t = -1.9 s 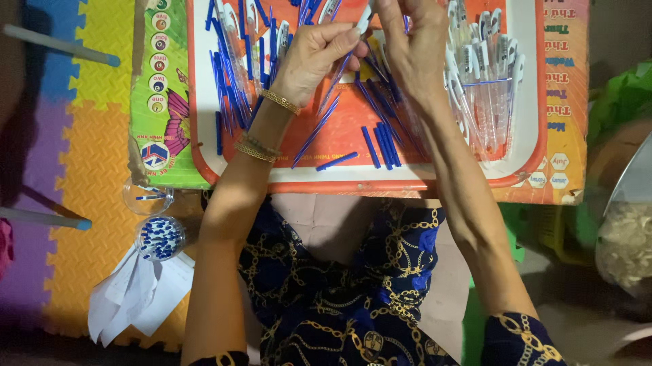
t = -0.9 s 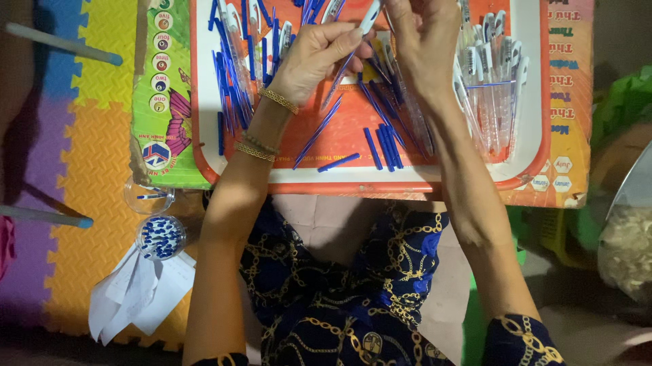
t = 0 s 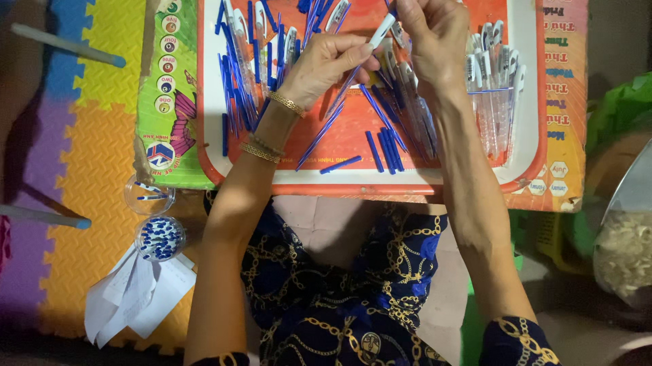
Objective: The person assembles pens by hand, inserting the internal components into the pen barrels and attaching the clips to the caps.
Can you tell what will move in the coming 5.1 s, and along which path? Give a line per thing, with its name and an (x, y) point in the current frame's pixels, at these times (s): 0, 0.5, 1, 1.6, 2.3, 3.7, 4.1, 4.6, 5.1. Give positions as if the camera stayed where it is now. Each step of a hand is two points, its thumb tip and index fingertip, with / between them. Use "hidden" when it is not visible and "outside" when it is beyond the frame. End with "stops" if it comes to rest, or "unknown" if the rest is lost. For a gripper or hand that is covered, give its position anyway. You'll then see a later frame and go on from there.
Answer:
left hand: (372, 48)/(379, 59) (367, 43)/(376, 49) (368, 47)/(377, 52) (371, 51)/(383, 43) (370, 48)/(381, 49) (370, 56)/(381, 51) stops
right hand: outside/(406, 23) (395, 0)/(392, 20) outside/(389, 12) (397, 0)/(395, 11) (406, 4)/(393, 8) (399, 17)/(395, 40) (395, 17)/(399, 44) (402, 11)/(391, 25) (401, 16)/(396, 38)

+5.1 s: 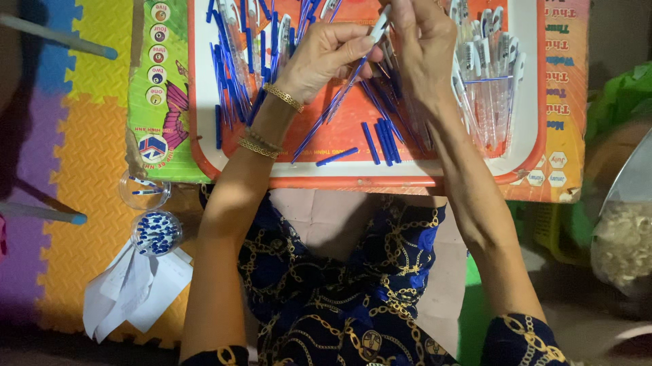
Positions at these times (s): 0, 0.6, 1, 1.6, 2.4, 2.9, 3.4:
blue inner pen tube with thin rod: hidden (393, 5) (396, 5) (405, 6) (416, 8) (409, 10) (408, 12)
right hand: (398, 2)/(393, 25) outside/(411, 27) outside/(401, 1) outside/(393, 8) outside/(431, 6) outside/(432, 11) outside/(426, 7)

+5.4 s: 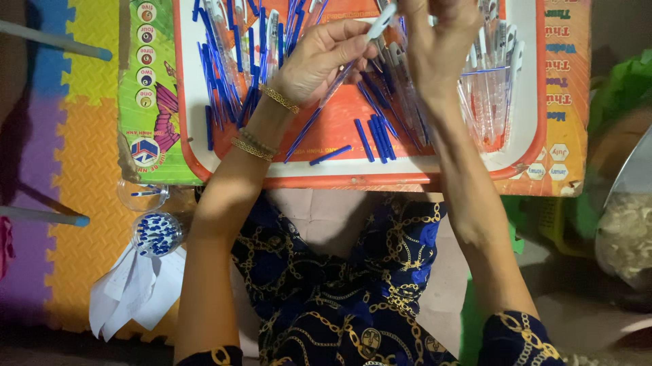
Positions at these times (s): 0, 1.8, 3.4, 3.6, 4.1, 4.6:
clear pen barrel with white clip end: (358, 55) (358, 57) (354, 61) (355, 62) (348, 61) (343, 62)
left hand: (365, 44)/(377, 28) (363, 45)/(378, 30) (363, 56)/(370, 43) (363, 55)/(371, 42) (356, 46)/(368, 33) (358, 35)/(370, 40)

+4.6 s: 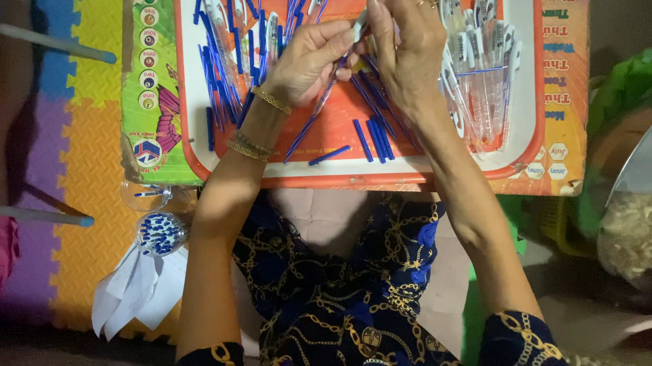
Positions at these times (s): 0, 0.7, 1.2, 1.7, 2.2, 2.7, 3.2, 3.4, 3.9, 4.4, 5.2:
clear pen barrel with white clip end: (341, 63) (352, 64) (349, 62) (354, 68) (353, 68) (351, 66) (348, 62) (350, 63) (349, 67) stops
blue inner pen tube with thin rod: hidden hidden hidden (388, 9) (396, 9) (387, 5) (377, 0) (382, 2) hidden hidden (376, 7)
left hand: (356, 37)/(369, 42) (362, 43)/(383, 42) (355, 37)/(374, 35) (363, 47)/(381, 45) (360, 50)/(381, 51) (363, 48)/(378, 43) (355, 37)/(371, 36) (359, 42)/(376, 34) (361, 42)/(378, 38) stops
right hand: (379, 5)/(379, 18) outside/(393, 8) outside/(380, 11) outside/(400, 6) outside/(416, 1) outside/(399, 9) outside/(385, 8) outside/(384, 5) outside/(393, 16) outside/(385, 23) outside/(371, 3)

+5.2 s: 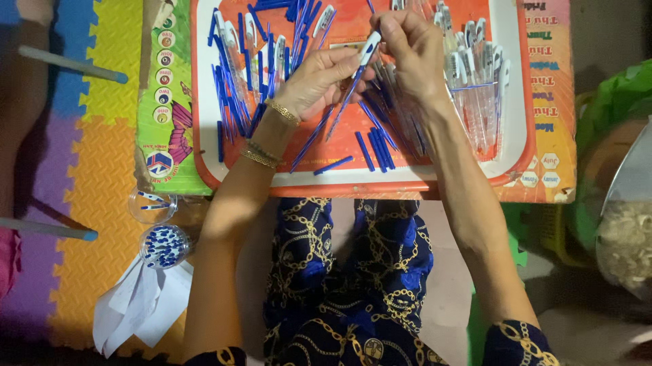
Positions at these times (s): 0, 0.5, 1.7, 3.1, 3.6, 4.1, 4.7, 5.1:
clear pen barrel with white clip end: (354, 82) (349, 83) (351, 89) (349, 81) (357, 83) (362, 94) (360, 87) (361, 87)
blue inner pen tube with thin rod: (378, 27) (375, 22) (374, 34) hidden (379, 23) (408, 24) stops
left hand: (361, 61)/(377, 57) (356, 59)/(370, 53) (361, 60)/(376, 51) (358, 55)/(371, 48) (365, 61)/(379, 57) (369, 77)/(384, 73) (366, 74)/(382, 63) (366, 74)/(381, 63)
right hand: (383, 17)/(373, 24) (381, 22)/(367, 31) (375, 23)/(378, 39) (375, 22)/(367, 19) (386, 17)/(381, 38) outside/(423, 12) outside/(426, 1) outside/(415, 3)

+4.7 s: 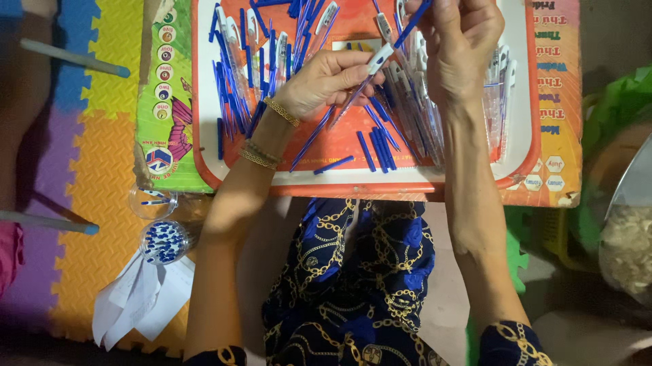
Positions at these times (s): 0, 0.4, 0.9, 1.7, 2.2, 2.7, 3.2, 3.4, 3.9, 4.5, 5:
clear pen barrel with white clip end: (362, 86) (362, 86) (363, 87) (366, 88) (366, 82) (365, 80) (364, 75) (360, 75) (361, 77) (358, 78) (360, 73)
blue inner pen tube with thin rod: (412, 23) (406, 24) (403, 29) (402, 26) (390, 26) (382, 21) (379, 18) (378, 16) (377, 18) (377, 19) hidden
left hand: (368, 73)/(384, 62) (368, 73)/(384, 62) (370, 75)/(386, 61) (371, 73)/(388, 65) (369, 69)/(388, 52) (368, 67)/(386, 48) (366, 65)/(379, 49) (365, 65)/(379, 50) (364, 66)/(381, 50) (365, 59)/(381, 54) (366, 62)/(380, 47)
right hand: outside outside/(419, 2) outside/(415, 11) outside/(418, 23) outside/(405, 17) outside/(386, 10) unknown

